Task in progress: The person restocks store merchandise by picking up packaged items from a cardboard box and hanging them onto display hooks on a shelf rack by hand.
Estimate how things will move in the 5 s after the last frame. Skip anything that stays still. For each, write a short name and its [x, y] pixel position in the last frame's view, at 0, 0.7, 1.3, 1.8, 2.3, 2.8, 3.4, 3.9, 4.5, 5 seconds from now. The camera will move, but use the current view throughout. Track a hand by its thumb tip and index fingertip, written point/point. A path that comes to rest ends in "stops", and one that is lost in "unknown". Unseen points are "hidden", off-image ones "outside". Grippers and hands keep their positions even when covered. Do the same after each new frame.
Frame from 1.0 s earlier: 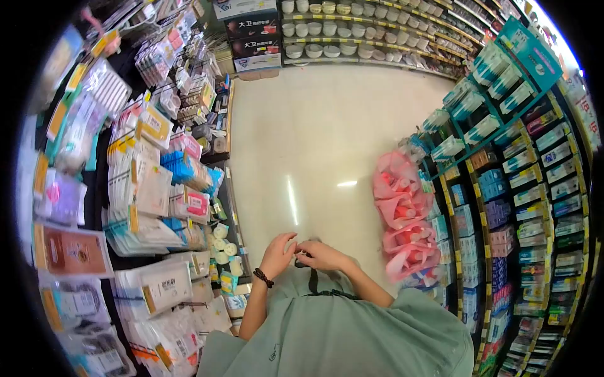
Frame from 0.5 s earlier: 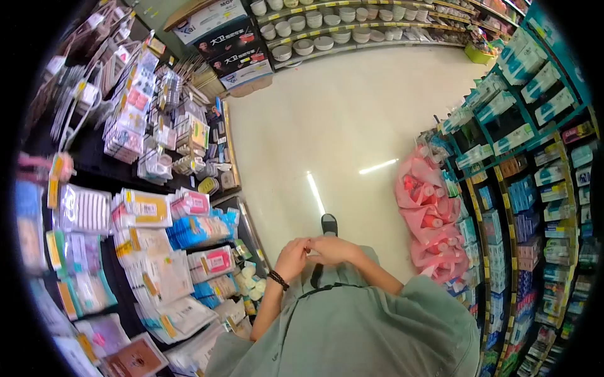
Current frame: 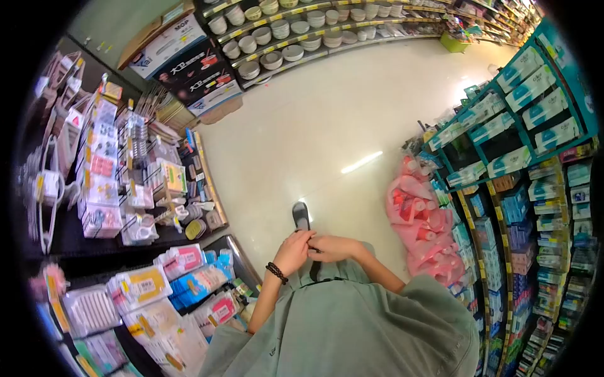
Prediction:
packaged silver scouring sponge: [173, 13] [173, 13] [173, 13] [173, 13] [172, 13] [180, 21] [220, 25] [296, 14] [344, 63] [368, 91]
left hand: [306, 244]/[313, 232] [230, 80]/[236, 74] [211, 52]/[214, 49] [186, 27]/[187, 25] [176, 12]/[172, 11] [179, 23]/[180, 20] [218, 19]/[229, 20] [297, 11]/[309, 21] [346, 57]/[345, 78] [372, 83]/[368, 106]
right hand: [310, 256]/[311, 251] [233, 79]/[233, 84] [214, 48]/[215, 53] [191, 25]/[189, 30] [178, 13]/[179, 18] [186, 21]/[183, 26] [214, 30]/[218, 23] [269, 22]/[286, 6] [307, 47]/[332, 47] [341, 72]/[358, 75]

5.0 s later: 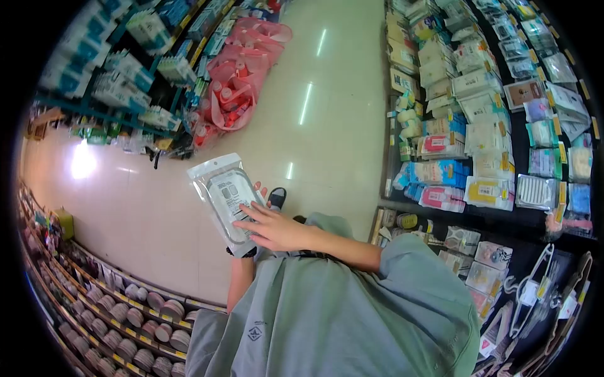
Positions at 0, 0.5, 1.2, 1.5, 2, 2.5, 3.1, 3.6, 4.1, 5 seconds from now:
packaged silver scouring sponge: [229, 202] [335, 119] [427, 86] [433, 73] [441, 28] [423, 9] outside outside outside [456, 1]
left hand: [224, 203]/[246, 184] [324, 114]/[344, 121] [415, 78]/[416, 89] [417, 61]/[416, 75] [438, 25]/[438, 38] [423, 7]/[420, 15] [441, 0]/outside [451, 3]/outside [452, 2]/outside [455, 6]/outside
right hand: [253, 239]/[236, 222] [332, 156]/[333, 139] [435, 90]/[432, 93] [443, 74]/[440, 77] [443, 32]/[442, 34] [427, 13]/[426, 14] [436, 1]/[435, 1] outside/[444, 3] outside/[445, 3] [441, 4]/[443, 10]

